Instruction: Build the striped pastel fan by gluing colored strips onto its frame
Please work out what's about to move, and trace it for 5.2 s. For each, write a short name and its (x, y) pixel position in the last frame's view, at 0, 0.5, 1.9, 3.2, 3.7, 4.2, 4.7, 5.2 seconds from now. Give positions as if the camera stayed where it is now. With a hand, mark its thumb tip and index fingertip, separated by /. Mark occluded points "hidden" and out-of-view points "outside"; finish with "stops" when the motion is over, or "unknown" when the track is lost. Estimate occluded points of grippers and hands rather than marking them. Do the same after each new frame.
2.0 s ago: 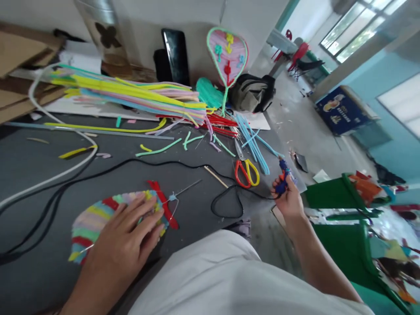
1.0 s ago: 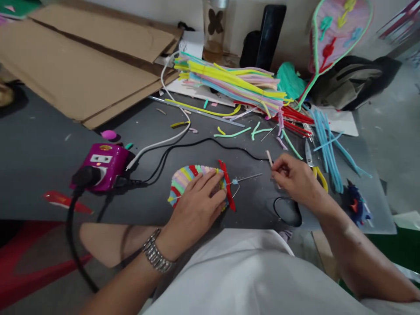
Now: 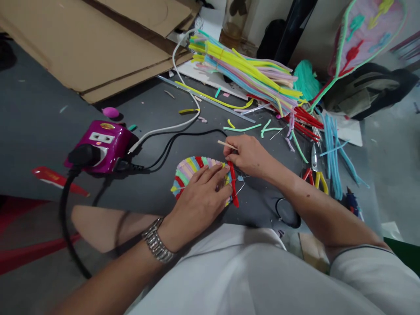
thin wooden stick: (229, 145) (241, 154) (236, 149) (236, 197) (274, 174) (257, 165) (253, 169) (253, 166)
left hand: (224, 195)/(229, 192) (223, 194)/(230, 192) (225, 195)/(230, 191) (227, 195)/(231, 187) (228, 196)/(230, 190) (227, 194)/(236, 177) stops
right hand: (232, 157)/(228, 159) (234, 164)/(235, 165) (231, 160)/(231, 161) (240, 186)/(232, 191) (275, 168)/(258, 174) (254, 160)/(247, 168) (251, 167)/(241, 170) (250, 163)/(241, 168)

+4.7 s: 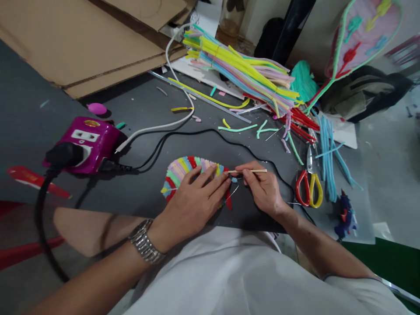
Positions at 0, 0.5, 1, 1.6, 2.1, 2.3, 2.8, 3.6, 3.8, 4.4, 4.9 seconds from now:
thin wooden stick: (247, 171) (247, 168) (252, 163) (235, 166) (249, 157) (242, 159) (244, 161) (243, 165) (240, 167) (258, 161) (244, 215)
left hand: (221, 197)/(231, 181) (221, 197)/(230, 182) (219, 197)/(230, 183) (217, 197)/(229, 184) (218, 196)/(228, 187) (218, 196)/(228, 188) (218, 198)/(228, 190) (216, 196)/(228, 188) (216, 196)/(227, 189) (217, 194)/(228, 182) (218, 195)/(225, 190)
right hand: (245, 169)/(236, 171) (244, 165)/(236, 169) (248, 160)/(241, 164) (229, 166)/(228, 173) (244, 151)/(240, 162) (239, 156)/(236, 167) (239, 158)/(236, 169) (239, 163)/(233, 172) (235, 166)/(231, 175) (254, 157)/(246, 166) (244, 215)/(232, 215)

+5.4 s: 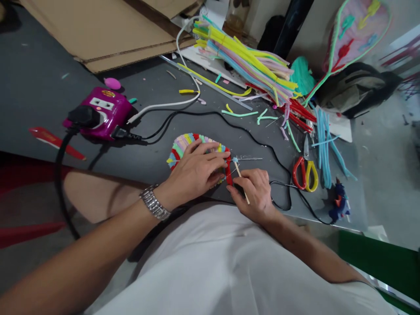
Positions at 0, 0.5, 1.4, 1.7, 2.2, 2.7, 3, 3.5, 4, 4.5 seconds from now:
thin wooden stick: (242, 184) (241, 182) (239, 182) (237, 179) (236, 170) (253, 183) (237, 178) (235, 178) (240, 165) (256, 183)
right hand: (231, 185)/(233, 184) (232, 182)/(232, 184) (231, 182)/(231, 186) (230, 178)/(229, 183) (230, 170)/(228, 172) (248, 187)/(237, 183) (231, 186)/(230, 188) (231, 185)/(227, 189) (231, 169)/(229, 173) (252, 184)/(244, 171)

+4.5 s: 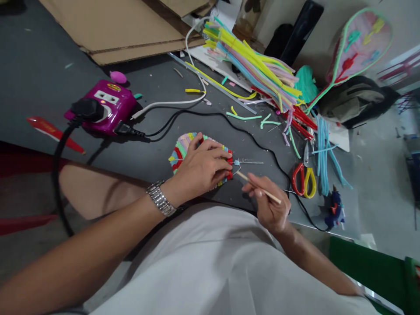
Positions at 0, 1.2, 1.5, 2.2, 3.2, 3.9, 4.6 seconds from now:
thin wooden stick: (259, 187) (248, 193) (243, 191) (236, 191) (249, 189) (247, 188) (248, 185)
right hand: (254, 188)/(247, 174) (244, 194)/(235, 189) (240, 192)/(231, 188) (231, 189)/(226, 193) (246, 189)/(236, 186) (245, 187)/(235, 185) (247, 186)/(237, 182)

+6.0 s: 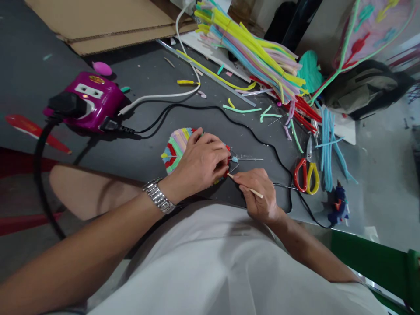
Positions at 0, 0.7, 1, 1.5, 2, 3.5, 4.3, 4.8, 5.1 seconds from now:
thin wooden stick: (245, 186) (240, 162) (260, 155) (279, 162) (263, 181) (249, 176) (251, 179) (249, 180) (258, 167)
striped pastel pipe-cleaner fan: (195, 156) (197, 157) (200, 161) (196, 170) (205, 158) (199, 154) stops
left hand: (227, 164)/(223, 170) (228, 163)/(226, 165) (208, 168)/(216, 163) (164, 180)/(178, 167) (205, 143)/(209, 131) (226, 169)/(233, 152) (221, 178)/(235, 166) (221, 181)/(233, 171) (222, 181)/(233, 170)
right hand: (243, 186)/(232, 183) (240, 159)/(236, 169) (254, 164)/(248, 162) (266, 168)/(258, 173) (256, 186)/(247, 177) (247, 176)/(241, 178) (248, 178)/(244, 180) (246, 178)/(241, 181) (251, 168)/(249, 166)

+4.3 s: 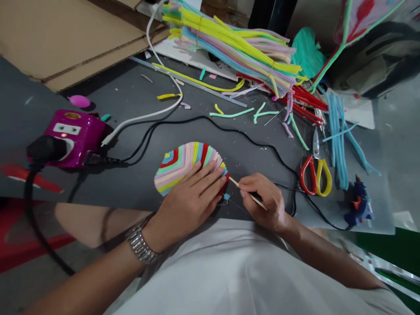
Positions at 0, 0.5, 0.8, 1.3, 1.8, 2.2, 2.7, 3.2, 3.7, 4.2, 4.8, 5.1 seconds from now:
thin wooden stick: (247, 192) (246, 193) (254, 179) (243, 187) (245, 176) (243, 164) (235, 162) (235, 157) (227, 153) (249, 177) (246, 174) (244, 193)
left hand: (216, 193)/(229, 179) (217, 197)/(229, 184) (218, 196)/(229, 183) (219, 197)/(228, 183) (219, 196)/(227, 183) (219, 196)/(226, 185) (220, 197)/(228, 184) (221, 195)/(228, 181) (219, 195)/(227, 183) (214, 197)/(224, 192) (206, 203)/(217, 196) (205, 209)/(216, 204)
right hand: (245, 191)/(240, 195) (243, 191)/(237, 196) (247, 180)/(244, 179) (236, 186)/(229, 188) (237, 176)/(232, 181) (234, 162)/(233, 174) (228, 163)/(229, 174) (227, 159)/(229, 169) (220, 154)/(226, 164) (242, 177)/(235, 182) (236, 172)/(233, 180) (236, 195)/(228, 196)

